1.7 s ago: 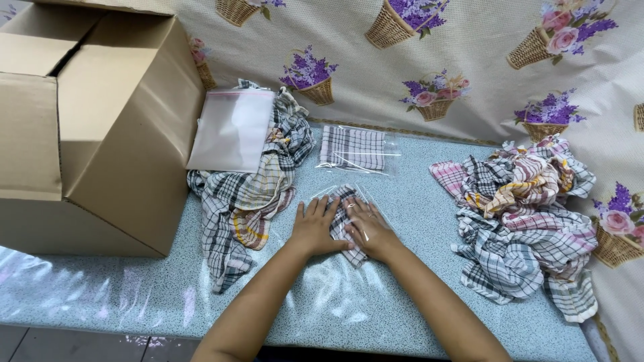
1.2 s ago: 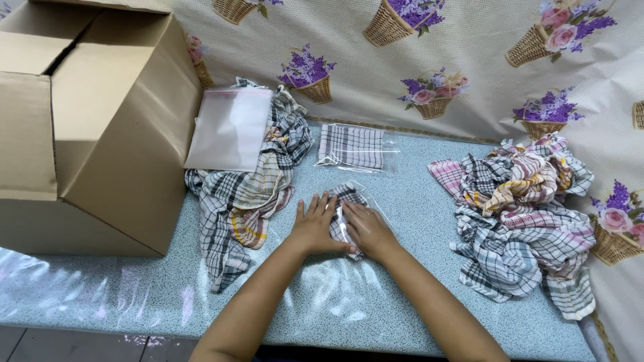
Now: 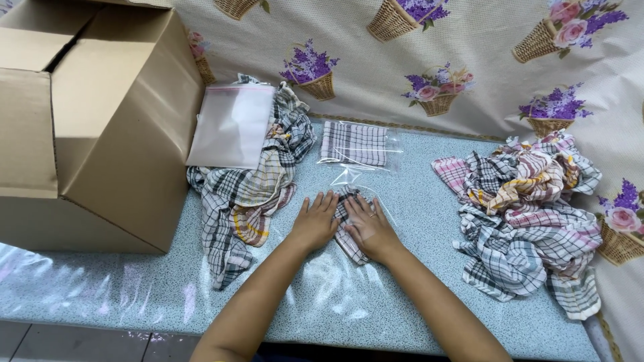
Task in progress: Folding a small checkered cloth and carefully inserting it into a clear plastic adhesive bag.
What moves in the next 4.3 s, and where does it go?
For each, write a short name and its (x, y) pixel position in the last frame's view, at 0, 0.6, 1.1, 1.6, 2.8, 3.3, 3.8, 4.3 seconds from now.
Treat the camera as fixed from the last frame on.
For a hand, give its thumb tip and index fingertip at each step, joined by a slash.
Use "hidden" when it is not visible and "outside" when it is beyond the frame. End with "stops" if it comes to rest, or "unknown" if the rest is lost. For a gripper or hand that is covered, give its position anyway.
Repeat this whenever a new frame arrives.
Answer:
folded black-and-white checkered cloth: (351, 225) (353, 224) (352, 226) (353, 224) (364, 220) (370, 238) (373, 248) (373, 246)
clear plastic adhesive bag: (350, 207) (352, 208) (350, 210) (352, 210) (357, 209) (354, 208) (361, 228) (358, 216)
left hand: (338, 220)/(336, 197) (349, 226)/(337, 197) (349, 237)/(336, 196) (349, 240)/(336, 197) (346, 201)/(348, 187) (355, 199)/(345, 181) (366, 230)/(348, 195) (357, 209)/(341, 186)
right hand: (343, 228)/(344, 204) (352, 228)/(346, 210) (349, 222)/(348, 202) (348, 219)/(349, 196) (350, 246)/(352, 220) (364, 267)/(364, 241) (364, 259)/(363, 235) (369, 231)/(360, 206)

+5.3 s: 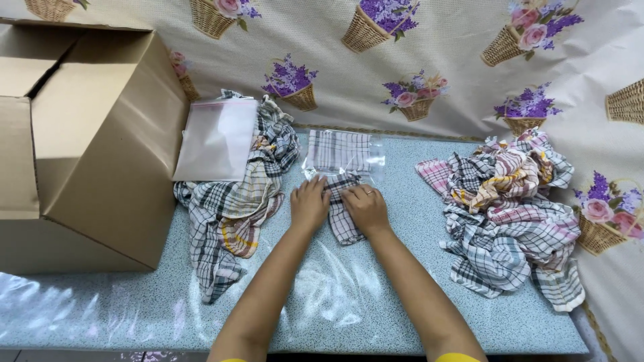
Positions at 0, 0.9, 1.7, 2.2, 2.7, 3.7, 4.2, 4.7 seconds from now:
folded black-and-white checkered cloth: (343, 208) (345, 210) (345, 213) (356, 234) (359, 228) (354, 195) (332, 194) (336, 193)
left hand: (331, 194)/(326, 180) (338, 204)/(336, 203) (335, 202)/(332, 198) (333, 201)/(332, 200) (333, 199)/(333, 198) (325, 192)/(325, 195) (302, 189)/(300, 195) (325, 195)/(329, 189)
right hand: (343, 197)/(343, 193) (343, 206)/(342, 185) (341, 211)/(336, 187) (366, 222)/(363, 210) (362, 215)/(363, 202) (353, 177)/(356, 170) (344, 218)/(345, 206) (353, 224)/(349, 208)

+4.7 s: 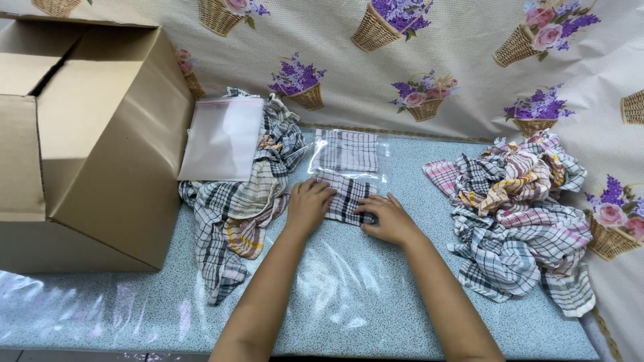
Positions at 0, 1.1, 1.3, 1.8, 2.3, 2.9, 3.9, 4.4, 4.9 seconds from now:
left hand: (330, 198)/(335, 192) (351, 216)/(349, 200) (342, 208)/(345, 204) (337, 205)/(341, 204) (340, 204)/(340, 209) (339, 208)/(337, 204) (344, 210)/(342, 210) (339, 207)/(337, 208) (340, 213)/(339, 210)
right hand: (360, 229)/(355, 213) (370, 203)/(367, 199) (369, 204)/(366, 201) (368, 205)/(363, 200) (365, 207)/(365, 209) (363, 213)/(365, 210) (362, 216)/(364, 214) (362, 216)/(366, 217) (359, 211)/(359, 201)

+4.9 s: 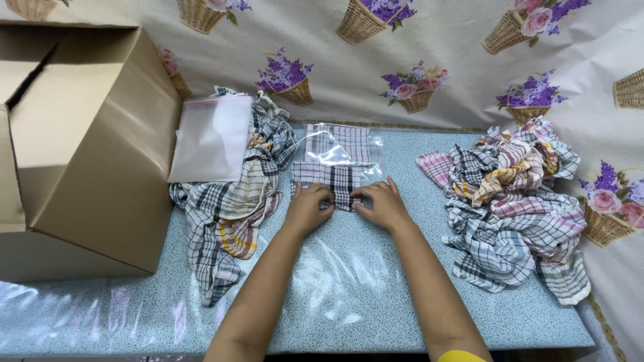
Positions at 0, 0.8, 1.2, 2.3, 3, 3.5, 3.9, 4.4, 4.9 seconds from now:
folded black-and-white checkered cloth: (327, 185) (326, 187) (326, 189) (339, 224) (352, 240) (352, 241) (351, 245) (350, 243) (359, 234)
clear plastic adhesive bag: (337, 161) (336, 162) (337, 170) (331, 172) (328, 181) stops
left hand: (333, 208)/(332, 206) (335, 204)/(333, 204) (336, 209)/(318, 182) (358, 228)/(354, 205) (367, 227)/(345, 199) (334, 198)/(336, 195) (338, 208)/(337, 200) (342, 193)/(332, 178) (335, 196)/(325, 171)
right hand: (351, 206)/(351, 196) (350, 210)/(351, 196) (351, 212)/(350, 187) (363, 193)/(362, 194) (353, 200)/(355, 199) (350, 198)/(348, 196) (349, 201)/(348, 199) (348, 210)/(349, 204) (364, 203)/(363, 196)

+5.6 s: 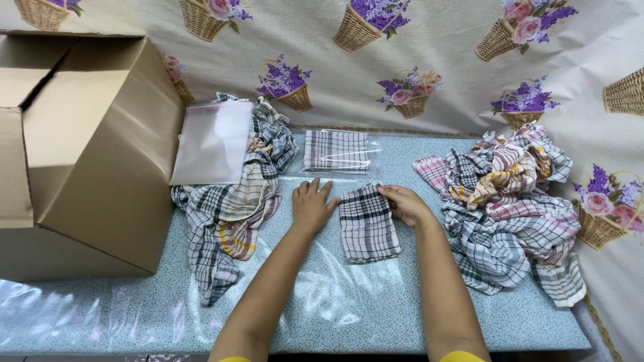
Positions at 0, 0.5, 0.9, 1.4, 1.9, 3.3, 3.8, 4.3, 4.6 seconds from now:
folded black-and-white checkered cloth: (368, 224) (367, 227) (366, 229) (356, 237) (352, 237) (348, 235) (353, 228) (356, 223) (357, 222)
left hand: (339, 199)/(330, 183) (334, 201)/(330, 199) (330, 201)/(329, 198) (330, 198)/(329, 198) (330, 194)/(328, 195) (326, 195)/(325, 194) (326, 193)/(325, 194) (325, 200)/(324, 196) (320, 204)/(322, 199)
right hand: (384, 190)/(381, 191) (366, 196)/(365, 190) (358, 209)/(356, 205) (347, 205)/(347, 199) (340, 207)/(341, 204) (343, 204)/(345, 200) (334, 208)/(332, 199) (326, 215)/(335, 190) (328, 209)/(339, 188)

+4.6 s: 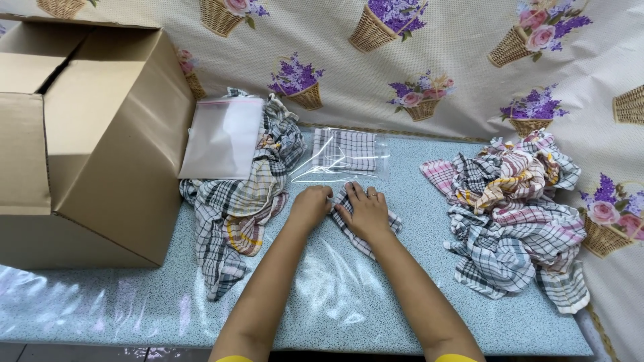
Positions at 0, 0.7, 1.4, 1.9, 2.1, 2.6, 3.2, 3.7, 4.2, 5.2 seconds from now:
folded black-and-white checkered cloth: (364, 221) (361, 218) (373, 232) (368, 228) (366, 224) (370, 223) (358, 210) (357, 213) (354, 205) (362, 208)
clear plastic adhesive bag: (333, 170) (334, 171) (336, 185) (338, 179) (341, 177) (347, 181) (347, 188) (348, 192) (348, 192) (362, 200)
left hand: (327, 203)/(330, 198) (327, 199)/(332, 190) (344, 218)/(353, 204) (341, 215)/(350, 202) (341, 215)/(349, 206) (354, 220)/(360, 209) (324, 197)/(310, 182) (334, 202)/(316, 179) (334, 203)/(315, 179) (370, 237)/(368, 225)
right hand: (336, 207)/(347, 187) (339, 198)/(343, 183) (346, 223)/(346, 210) (335, 219)/(341, 203) (329, 217)/(331, 196) (344, 216)/(349, 187) (333, 199)/(337, 181) (341, 207)/(339, 186) (328, 206)/(331, 181) (348, 210)/(346, 182)

